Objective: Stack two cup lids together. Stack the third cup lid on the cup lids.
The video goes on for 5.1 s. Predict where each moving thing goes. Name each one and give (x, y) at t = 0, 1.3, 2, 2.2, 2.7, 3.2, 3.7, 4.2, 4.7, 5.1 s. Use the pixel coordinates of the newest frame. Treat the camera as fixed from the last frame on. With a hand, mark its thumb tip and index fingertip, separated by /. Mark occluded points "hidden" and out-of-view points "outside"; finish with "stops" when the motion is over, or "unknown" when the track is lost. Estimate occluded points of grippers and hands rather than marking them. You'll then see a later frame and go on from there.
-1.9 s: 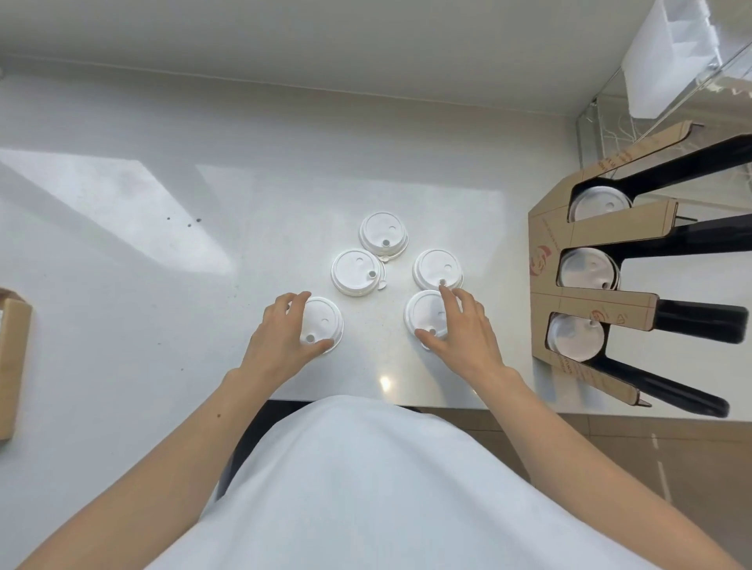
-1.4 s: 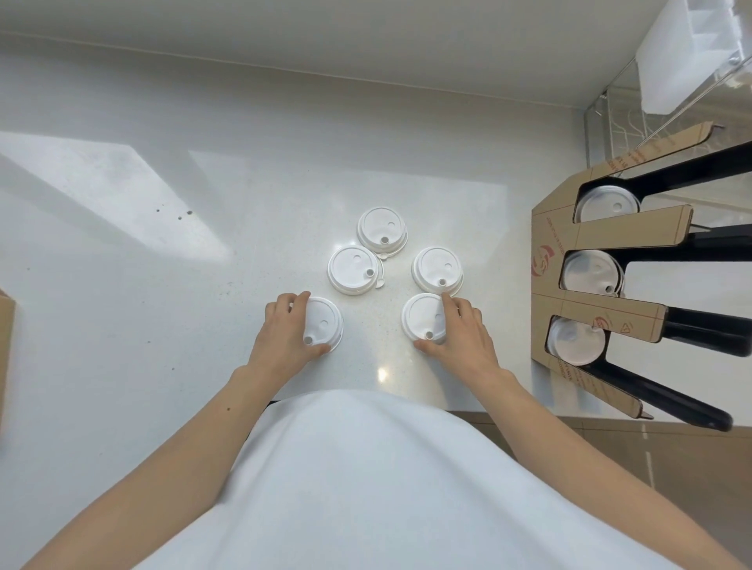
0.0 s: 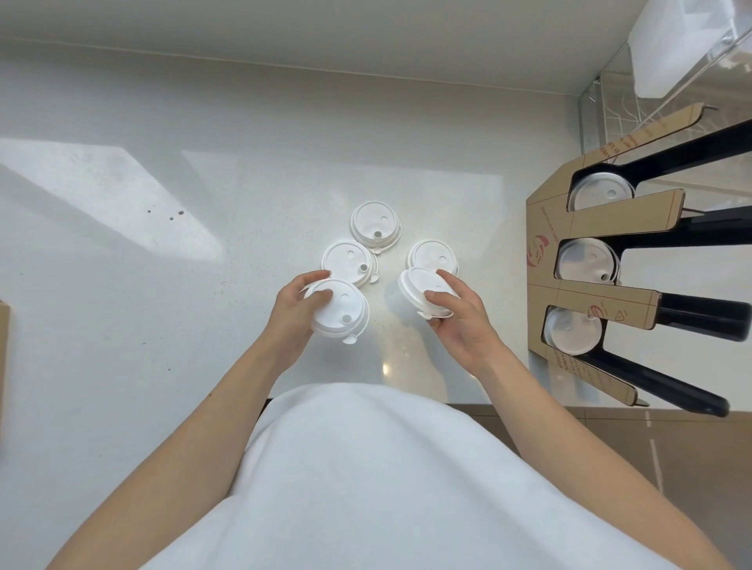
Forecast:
white plastic cup lid: (337, 308) (363, 299) (376, 303) (381, 303) hidden hidden hidden hidden hidden hidden
white plastic cup lid: (428, 291) (405, 298) (392, 298) (385, 297) (382, 291) (382, 288) (385, 285) (364, 284) (360, 283) (358, 283)
left hand: (330, 295)/(332, 276) (352, 291)/(355, 279) (368, 289)/(370, 275) (375, 300)/(370, 276) (364, 291)/(363, 272) (364, 292)/(364, 274) (367, 288)/(356, 276) (344, 289)/(337, 283) (338, 290)/(331, 285) (336, 291)/(330, 284)
right hand: (424, 294)/(430, 271) (418, 293)/(417, 281) (403, 294)/(405, 284) (400, 294)/(406, 284) (404, 295)/(408, 281) (403, 294)/(409, 277) (406, 289)/(416, 275) (418, 277)/(431, 254) (424, 286)/(443, 234) (427, 286)/(441, 247)

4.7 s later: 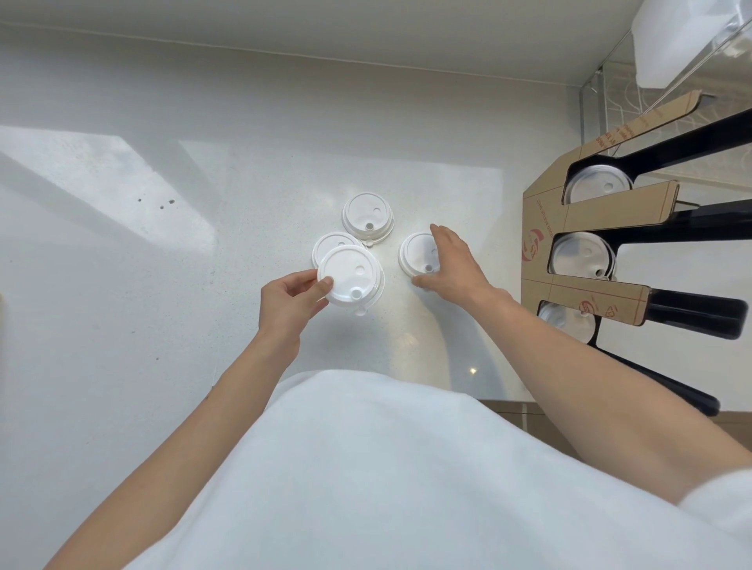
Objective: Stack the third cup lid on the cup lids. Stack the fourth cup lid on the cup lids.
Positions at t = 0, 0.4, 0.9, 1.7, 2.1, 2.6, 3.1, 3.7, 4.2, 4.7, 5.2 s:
white plastic cup lid: (422, 255) (423, 258) (412, 256) (374, 271) (378, 273) (372, 274) (366, 277) (363, 274) (358, 276) (367, 289) (352, 287)
left hand: (328, 281)/(321, 276) (325, 282)/(320, 275) (323, 281)/(318, 274) (333, 276)/(325, 269) (338, 278)/(332, 270) (353, 274)/(336, 267) (349, 275)/(340, 269) (342, 278)/(339, 268) (339, 282)/(334, 267) (340, 292)/(336, 281) (318, 296)/(311, 287)
right hand: (416, 279)/(437, 226) (419, 279)/(435, 240) (403, 280)/(427, 232) (372, 302)/(388, 241) (381, 290)/(393, 241) (372, 298)/(388, 243) (393, 276)/(389, 248) (394, 269)/(393, 248) (389, 268)/(389, 252) (389, 275)/(389, 263) (394, 262)/(399, 246)

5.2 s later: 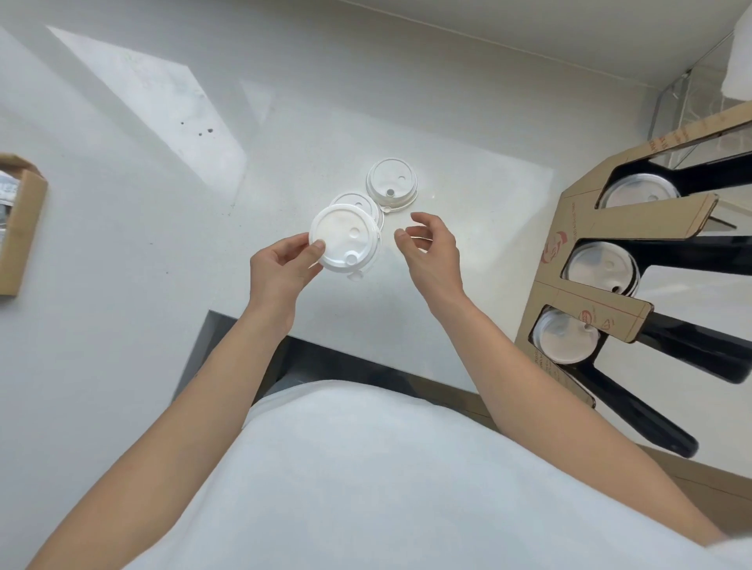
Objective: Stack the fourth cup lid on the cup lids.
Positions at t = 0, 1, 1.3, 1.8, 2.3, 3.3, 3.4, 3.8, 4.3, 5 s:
white plastic cup lid: (344, 236) (314, 204) (312, 199) (315, 205) (333, 223) (360, 240) (361, 240) (355, 246) hidden hidden
white plastic cup lid: (391, 182) (390, 179) (398, 176) (379, 186) (370, 217) (392, 233) (392, 233) (369, 239) (358, 235) (355, 227)
left hand: (318, 244)/(314, 235) (288, 205)/(289, 205) (287, 201)/(288, 199) (289, 209)/(291, 207) (309, 226)/(311, 221) (336, 242)/(335, 233) (337, 242)/(336, 233) (326, 242)/(331, 237) (336, 244)/(334, 232) (330, 235)/(325, 222)
right hand: (401, 229)/(412, 215) (386, 199)/(403, 157) (389, 192)/(417, 156) (363, 207)/(398, 167) (358, 250)/(381, 193) (404, 236)/(409, 210) (403, 235)/(408, 211) (383, 238)/(389, 217) (374, 234)/(382, 212) (379, 226)/(381, 209)

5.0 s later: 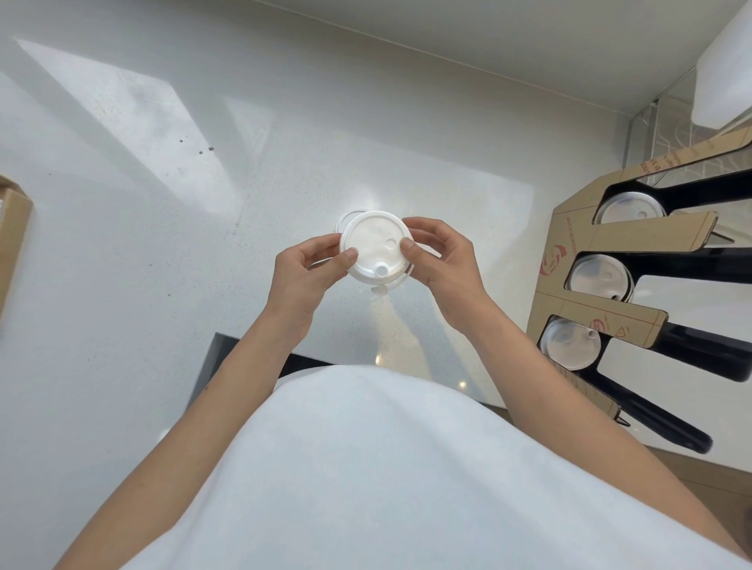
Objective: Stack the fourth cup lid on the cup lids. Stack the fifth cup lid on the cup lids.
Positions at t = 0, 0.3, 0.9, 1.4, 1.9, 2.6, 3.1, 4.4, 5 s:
white plastic cup lid: (376, 246) (371, 246) (337, 253) (316, 257) (321, 260) (326, 253) (347, 250) hidden hidden
white plastic cup lid: (361, 229) (361, 229) (361, 229) (361, 229) (367, 241) (399, 238) (393, 247) (372, 267) (386, 244)
left hand: (353, 254)/(344, 241) (348, 255)/(344, 245) (313, 259)/(308, 254) (294, 264)/(287, 260) (297, 265)/(289, 261) (304, 259)/(297, 255) (327, 255)/(320, 250) (336, 260)/(328, 251) (344, 251)/(329, 243)
right hand: (401, 244)/(402, 228) (395, 242)/(397, 228) (378, 237)/(385, 222) (364, 253)/(382, 203) (365, 263)/(379, 223) (384, 253)/(416, 228) (408, 245)/(407, 231) (381, 252)/(376, 249) (399, 230)/(394, 233)

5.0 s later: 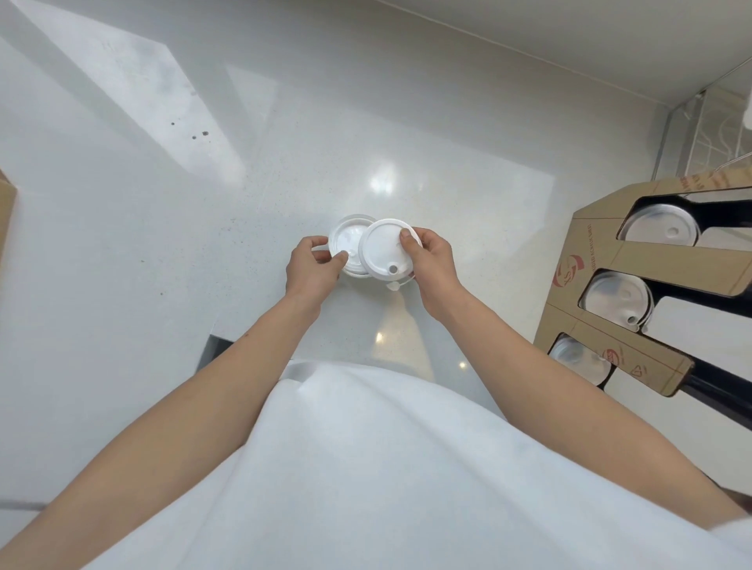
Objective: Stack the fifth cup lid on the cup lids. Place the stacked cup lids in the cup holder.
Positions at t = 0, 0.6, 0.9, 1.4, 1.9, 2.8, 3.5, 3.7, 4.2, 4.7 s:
white plastic cup lid: (389, 249) (404, 237) (414, 232) (405, 233) (411, 238) (406, 233) (407, 239) (406, 241) (409, 263) (478, 301)
left hand: (344, 255)/(329, 243) (339, 261)/(337, 246) (361, 259)/(355, 231) (379, 208)/(410, 221) (375, 208)/(413, 220) (393, 225)/(400, 217) (376, 207)/(396, 199) (390, 232)/(397, 204) (406, 276)/(408, 221) (457, 267)/(474, 256)
right hand: (403, 234)/(398, 236) (423, 224)/(411, 230) (432, 222)/(408, 230) (423, 220)/(403, 227) (428, 219)/(418, 219) (424, 234)/(427, 218) (403, 264)/(433, 220) (413, 258)/(435, 224) (445, 265)/(443, 250) (487, 325)/(511, 290)

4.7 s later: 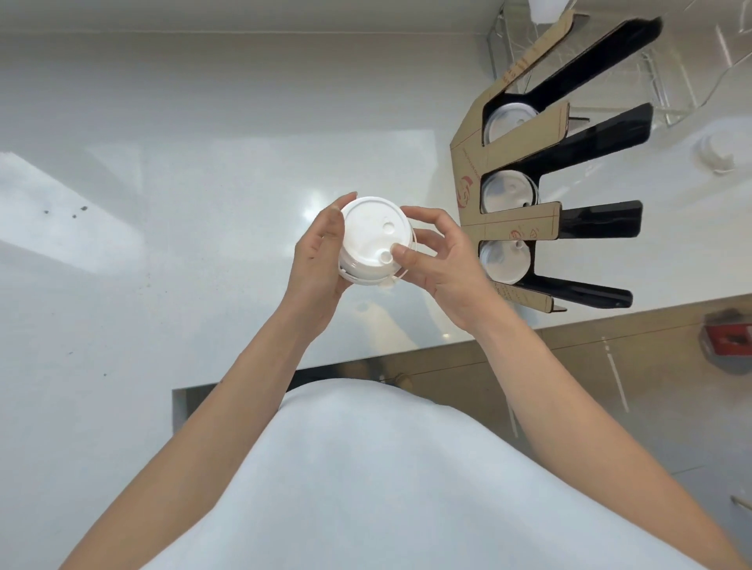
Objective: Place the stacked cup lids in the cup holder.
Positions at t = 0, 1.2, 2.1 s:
white plastic cup lid: (375, 234) (592, 262) (526, 260)
left hand: (343, 214)/(358, 201) (576, 265)/(536, 249) (509, 262)/(492, 253)
right hand: (390, 250)/(399, 215) (624, 270)/(624, 244) (555, 267)/(548, 254)

